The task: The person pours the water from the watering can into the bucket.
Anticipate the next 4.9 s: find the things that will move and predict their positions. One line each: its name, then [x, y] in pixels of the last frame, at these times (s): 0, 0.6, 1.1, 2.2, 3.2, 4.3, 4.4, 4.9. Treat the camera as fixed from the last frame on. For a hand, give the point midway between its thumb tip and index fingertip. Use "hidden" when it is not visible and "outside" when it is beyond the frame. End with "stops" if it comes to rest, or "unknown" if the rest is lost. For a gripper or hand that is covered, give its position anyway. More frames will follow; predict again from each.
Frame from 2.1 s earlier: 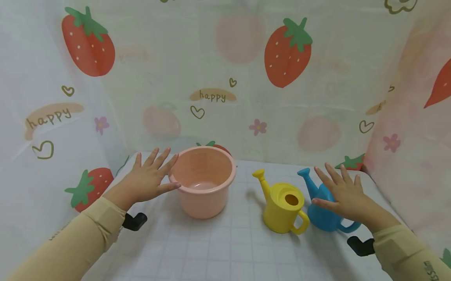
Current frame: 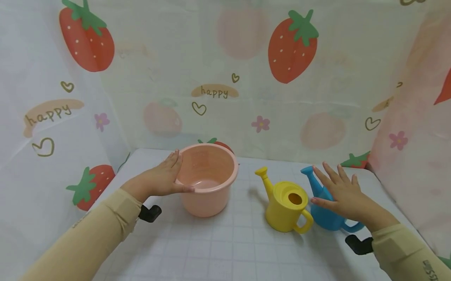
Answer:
right hand: [303, 180] [303, 178] [302, 180] [300, 190] [294, 204] [295, 209] [295, 208] [296, 205]

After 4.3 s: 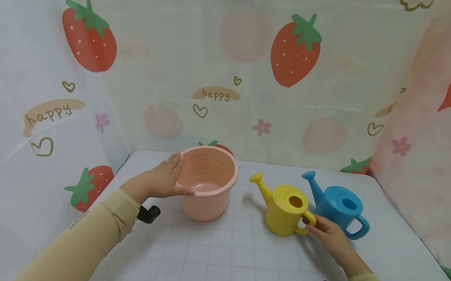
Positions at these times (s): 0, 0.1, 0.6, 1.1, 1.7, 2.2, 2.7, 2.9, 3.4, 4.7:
yellow watering can: [285, 211] [285, 211] [286, 210] [286, 210] [286, 210] [285, 209] [284, 209] [285, 209] [287, 205] [290, 189]
right hand: [295, 213] [296, 213] [297, 210] [297, 208] [297, 208] [296, 209] [297, 207] [299, 207] [302, 205] [305, 188]

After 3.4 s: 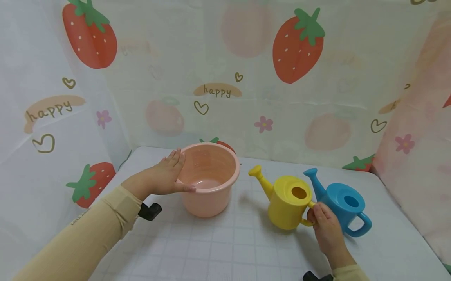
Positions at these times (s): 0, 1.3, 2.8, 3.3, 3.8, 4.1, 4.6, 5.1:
yellow watering can: [288, 202] [291, 186] [275, 167] [266, 161] [267, 155] [266, 153] [264, 154] [262, 155]
right hand: [303, 203] [306, 185] [291, 162] [283, 155] [282, 145] [279, 142] [274, 142] [271, 142]

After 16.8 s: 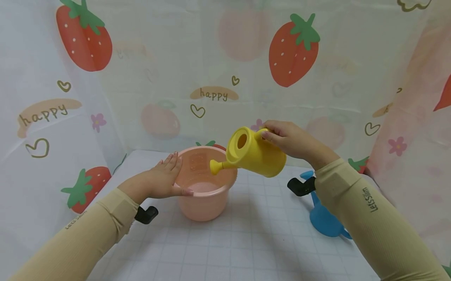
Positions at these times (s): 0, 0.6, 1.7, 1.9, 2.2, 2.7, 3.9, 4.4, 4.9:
right hand: [255, 139] [255, 139] [253, 139] [253, 139] [252, 139] [251, 139] [248, 139] stops

